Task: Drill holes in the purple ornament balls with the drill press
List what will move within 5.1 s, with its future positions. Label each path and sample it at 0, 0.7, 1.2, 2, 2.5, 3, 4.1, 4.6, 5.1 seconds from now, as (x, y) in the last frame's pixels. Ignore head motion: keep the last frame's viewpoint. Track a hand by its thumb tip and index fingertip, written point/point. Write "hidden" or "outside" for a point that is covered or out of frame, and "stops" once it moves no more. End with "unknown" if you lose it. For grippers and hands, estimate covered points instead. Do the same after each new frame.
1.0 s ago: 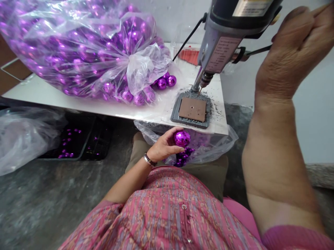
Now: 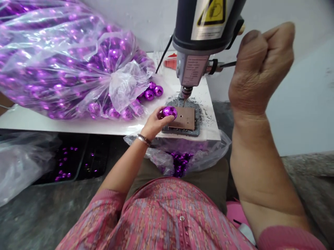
shiny purple ornament ball: (169, 113) (177, 110) (183, 113) (182, 114) (183, 114) (183, 114) (172, 140) (177, 148) hidden
drill press lever with red knob: (231, 64) (233, 63) (233, 63) (226, 68) (225, 72) (225, 78) hidden hidden (229, 68)
left hand: (175, 117)/(171, 110) (181, 114)/(178, 109) (186, 120)/(183, 106) (184, 121)/(182, 108) (184, 121)/(182, 108) (184, 121)/(183, 108) (176, 150)/(173, 131) (178, 159)/(180, 137) (166, 127)/(170, 121)
right hand: (251, 31)/(259, 54) (261, 28)/(267, 54) (257, 32)/(260, 57) (243, 57)/(237, 76) (234, 73)/(232, 83) (229, 88)/(226, 92) unknown

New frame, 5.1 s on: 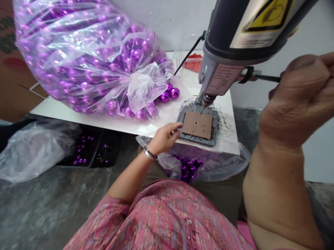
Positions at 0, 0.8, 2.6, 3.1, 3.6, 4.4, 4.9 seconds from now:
shiny purple ornament ball: hidden (153, 112) (195, 116) (197, 116) (197, 119) stops
drill press lever with red knob: (270, 78) (270, 79) hidden hidden (283, 55) (262, 86) (259, 89)
left hand: (179, 132)/(184, 126) (156, 116)/(155, 111) (199, 122)/(196, 114) (200, 122)/(197, 117) (199, 126)/(199, 115) stops
right hand: (305, 60)/(296, 81) (299, 68)/(285, 85) unknown

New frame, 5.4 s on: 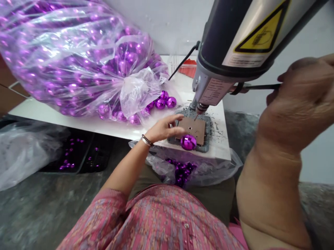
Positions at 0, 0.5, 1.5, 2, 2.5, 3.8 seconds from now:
shiny purple ornament ball: (160, 103) (165, 106) (182, 119) (188, 123) (192, 125) (193, 125)
drill press lever with red knob: (265, 87) (266, 86) (264, 68) (267, 68) (269, 68) (244, 106)
left hand: (180, 128)/(182, 116) (166, 111)/(164, 100) (189, 124)/(185, 116) (189, 130)/(189, 117) (193, 132)/(194, 118) (194, 132)/(195, 122)
right hand: (309, 65)/(284, 87) (310, 65)/(296, 86) outside unknown

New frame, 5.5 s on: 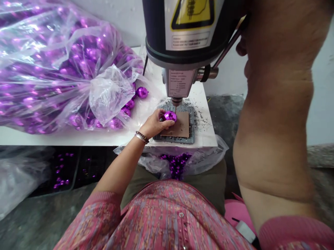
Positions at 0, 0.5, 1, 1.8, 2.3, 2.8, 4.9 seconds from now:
shiny purple ornament ball: (170, 117) (176, 120) (174, 120) (171, 122) (169, 174) hidden hidden
shiny purple ornament ball: hidden hidden hidden hidden hidden (142, 105) (176, 119)
drill press lever with red knob: hidden (231, 46) (220, 86) (228, 70) (228, 67) (229, 69) (232, 55)
left hand: (173, 122)/(168, 114) (178, 127)/(175, 113) (178, 127)/(176, 113) (177, 128)/(177, 113) (143, 108)/(144, 103) (143, 110)/(141, 100) (177, 127)/(177, 112)

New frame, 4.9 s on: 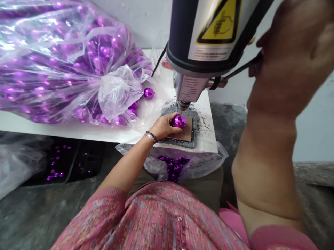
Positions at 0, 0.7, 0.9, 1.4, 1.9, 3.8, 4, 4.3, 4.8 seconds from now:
shiny purple ornament ball: (180, 122) (180, 123) (180, 122) (178, 139) hidden hidden hidden hidden hidden
drill press lever with red knob: (243, 67) (226, 98) (221, 101) (243, 74) (240, 78) hidden (241, 59) (236, 84) (228, 97)
left hand: (180, 130)/(181, 116) (180, 130)/(182, 115) (180, 131)/(182, 115) (177, 148)/(179, 129) (138, 105)/(135, 100) (179, 127)/(181, 114) (180, 128)/(181, 114) stops
right hand: outside/(270, 38) (233, 112)/(225, 113) (222, 118)/(219, 119) (317, 16)/(274, 57) (298, 45)/(265, 68) unknown

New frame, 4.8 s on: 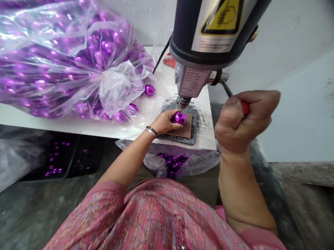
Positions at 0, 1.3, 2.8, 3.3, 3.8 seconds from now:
shiny purple ornament ball: (133, 109) (131, 109) (173, 115) (178, 116) (181, 118)
drill press lever with red knob: (229, 92) (240, 73) (241, 53) hidden hidden
left hand: (181, 126)/(182, 113) (141, 106)/(140, 104) (176, 119)/(175, 112) (179, 120)/(177, 113) (183, 124)/(181, 114)
right hand: (234, 102)/(229, 103) (297, 27)/(279, 55) outside unknown

